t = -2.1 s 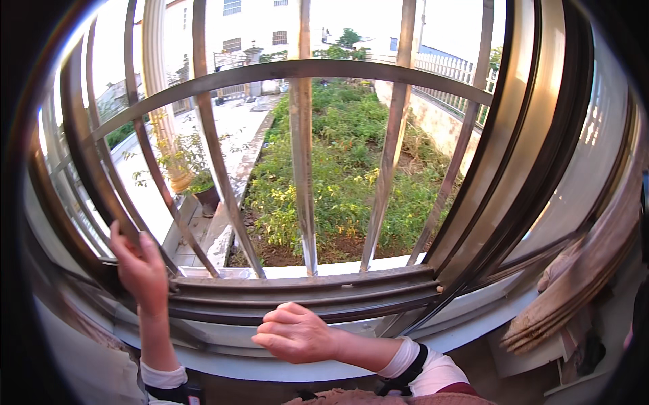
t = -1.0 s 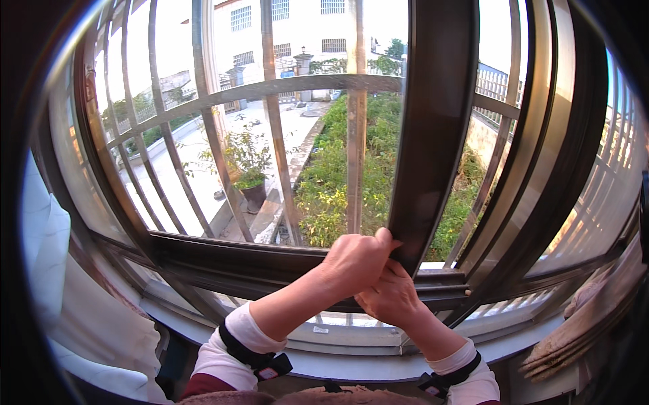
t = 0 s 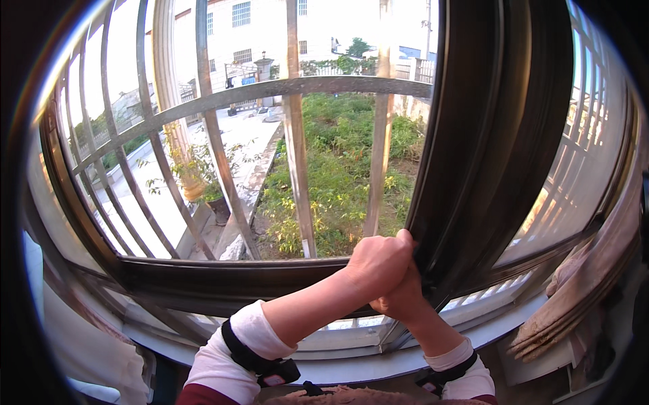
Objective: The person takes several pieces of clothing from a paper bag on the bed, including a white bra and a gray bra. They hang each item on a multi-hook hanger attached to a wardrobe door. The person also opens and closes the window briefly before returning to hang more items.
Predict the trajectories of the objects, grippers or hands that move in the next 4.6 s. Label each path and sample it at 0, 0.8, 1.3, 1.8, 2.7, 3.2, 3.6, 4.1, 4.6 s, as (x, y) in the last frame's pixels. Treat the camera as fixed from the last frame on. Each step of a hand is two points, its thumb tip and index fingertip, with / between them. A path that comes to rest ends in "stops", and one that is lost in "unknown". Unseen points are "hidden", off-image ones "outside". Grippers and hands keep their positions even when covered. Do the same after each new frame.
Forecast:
dark-framed sliding window: (253, 122) (199, 144) (197, 147) (204, 146) (210, 142) (213, 142) (260, 128) (322, 136) (322, 136)
left hand: (408, 252)/(398, 244) (123, 240)/(116, 244) (120, 251)/(113, 244) (125, 250)/(115, 251) (121, 237)/(107, 238) (119, 235)/(105, 246) (103, 219)/(98, 238) (262, 346)/(267, 351) (427, 359)/(426, 365)
right hand: (365, 287)/(363, 270) (395, 266)/(398, 264) (406, 269)/(407, 266) (406, 265)/(410, 263) (409, 261)/(415, 264) (413, 259)/(416, 263) (399, 267)/(404, 269) (439, 323)/(449, 330) (503, 356)/(505, 360)

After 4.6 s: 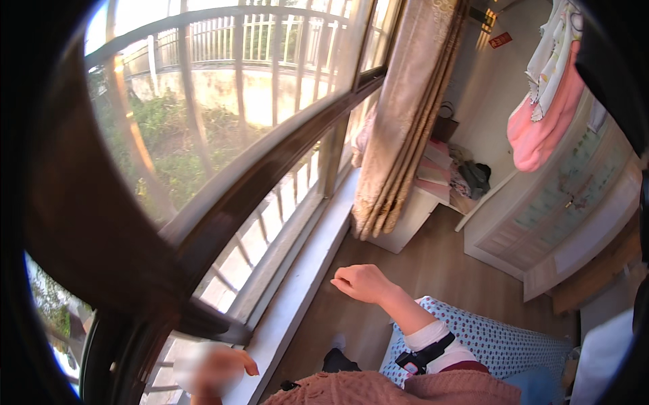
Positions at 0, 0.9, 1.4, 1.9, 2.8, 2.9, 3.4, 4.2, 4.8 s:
left hand: (239, 369)/(250, 371) (427, 196)/(426, 203) (469, 191)/(469, 197) (521, 221)/(519, 225) (563, 269)/(561, 271) (569, 275)/(566, 277) (584, 295)/(582, 296) (588, 321)/(586, 321) (582, 347)/(581, 347)
right hand: (336, 281)/(344, 281) (515, 149)/(535, 141) unknown

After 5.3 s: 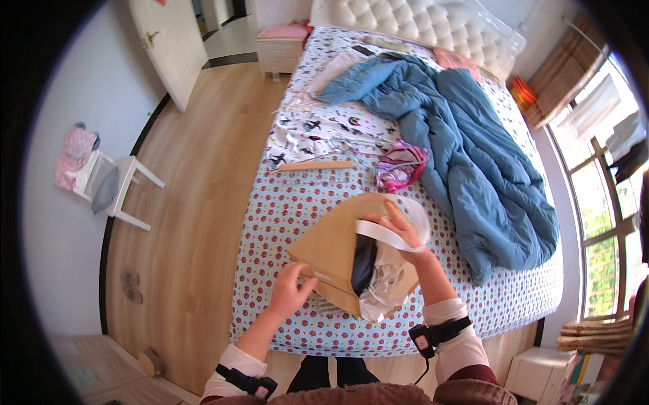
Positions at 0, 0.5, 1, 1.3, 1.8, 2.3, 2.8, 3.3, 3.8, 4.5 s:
brown paper bag: (350, 255) (360, 252) (349, 242) (352, 250) (361, 258) (365, 264) stops
white bra: (385, 283) (380, 287) (404, 258) (474, 297) (460, 355) (374, 392) (279, 391) (230, 388) (170, 400) (103, 376)
left hand: (313, 282)/(304, 265) (337, 243)/(333, 233) (307, 220)/(309, 213) (308, 232)/(307, 230) (326, 273)/(327, 255) (338, 352)/(361, 327) (254, 362)/(282, 365) (226, 348)/(246, 343) outside (119, 391)/(124, 387)
right hand: (379, 225)/(376, 200) (390, 259)/(404, 248) (429, 268)/(423, 260) (535, 340)/(539, 311) (500, 382)/(501, 374) outside outside outside outside unknown

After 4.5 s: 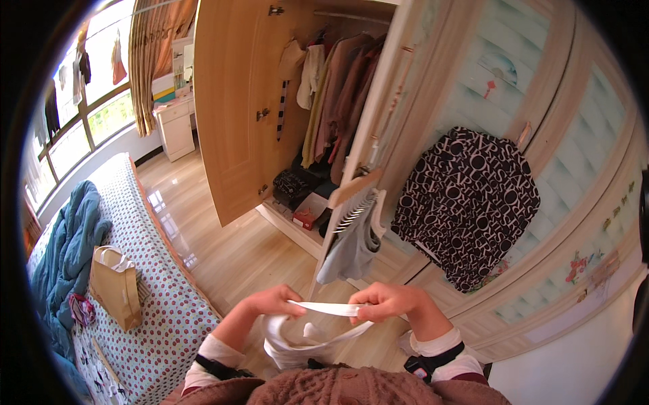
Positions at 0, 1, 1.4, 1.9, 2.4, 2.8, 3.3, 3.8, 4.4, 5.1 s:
white bra: (309, 336) (371, 283) (368, 284) (378, 285) (369, 293) (382, 277) (389, 282) (402, 272) (398, 283) (395, 276)
left hand: (303, 314)/(295, 318) (407, 252)/(404, 261) (372, 278)/(377, 272) (374, 283)/(371, 278) (350, 295)/(350, 298) (374, 292)/(378, 290) (383, 266)/(377, 278) (397, 246)/(400, 249) (403, 257)/(407, 259) (341, 249)/(349, 249)
right hand: (358, 315)/(352, 321) (406, 256)/(407, 229) (403, 243)/(392, 246) (416, 231)/(414, 235) (404, 238)/(402, 234) (409, 253)/(401, 248) (424, 243)/(421, 232) (419, 243)/(412, 232) (404, 257)/(406, 243) (464, 248)/(447, 263)

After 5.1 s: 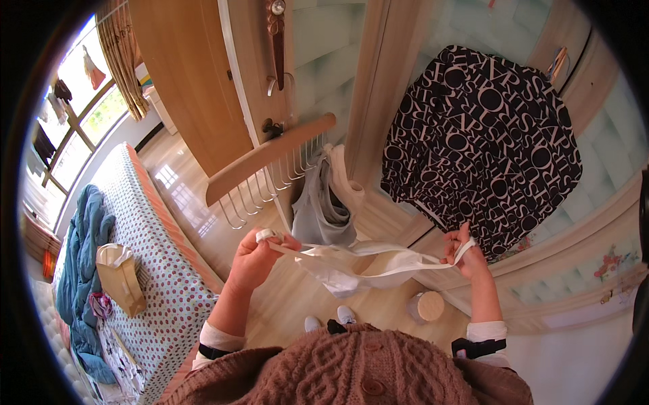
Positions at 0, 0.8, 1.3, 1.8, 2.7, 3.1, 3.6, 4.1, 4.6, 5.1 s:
white bra: (355, 268) (362, 286) (359, 270) (346, 280) (327, 261) (331, 245) (332, 229) (327, 231) (326, 240) (320, 242)
left hand: (269, 239)/(277, 240) (372, 268)/(382, 261) (368, 231)/(375, 237) (348, 221)/(355, 230) (330, 233)/(328, 234) (324, 191)/(330, 199) (311, 175)/(303, 163) (306, 180)/(309, 170) (317, 187)/(321, 197) (306, 206)/(304, 196)
right hand: (469, 223)/(446, 241) (381, 257)/(381, 244) (374, 238)/(364, 223) (356, 241)/(354, 233) (339, 222)/(340, 220) (330, 183)/(328, 179) (317, 160)/(316, 153) (318, 163)/(319, 159) (320, 176)/(324, 178) (320, 184)/(325, 183)

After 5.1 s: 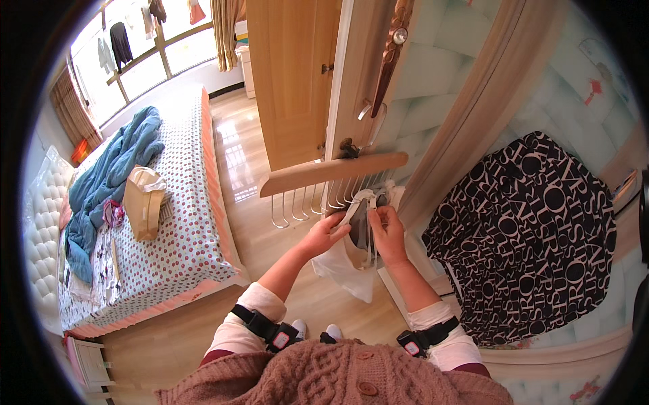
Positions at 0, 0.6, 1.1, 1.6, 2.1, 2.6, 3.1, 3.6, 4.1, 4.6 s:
brown paper bag: (144, 204) (144, 204) (144, 204) (144, 204) (136, 199) (124, 217) (138, 227) (139, 231) (115, 210) (115, 210)
white bra: (345, 263) (335, 253) stops
pale gray bra: hidden hidden hidden hidden hidden (93, 185) (93, 185) (101, 181) (85, 175) (95, 180)
left hand: (348, 227)/(350, 216) (255, 263)/(259, 261) (177, 271)/(183, 271) (159, 216)/(161, 215) (142, 218)/(140, 217) (116, 256)/(119, 257) (143, 237)/(144, 233) (134, 224)/(137, 225) (105, 210)/(114, 205) (127, 222)/(127, 220)
right hand: (370, 213)/(374, 214) (328, 279)/(329, 277) (223, 275)/(228, 275) (200, 236)/(205, 238) (177, 218)/(182, 219) (129, 230)/(130, 225) (152, 248)/(153, 248) (160, 251)/(164, 252) (130, 208)/(134, 205) (143, 178)/(144, 178)

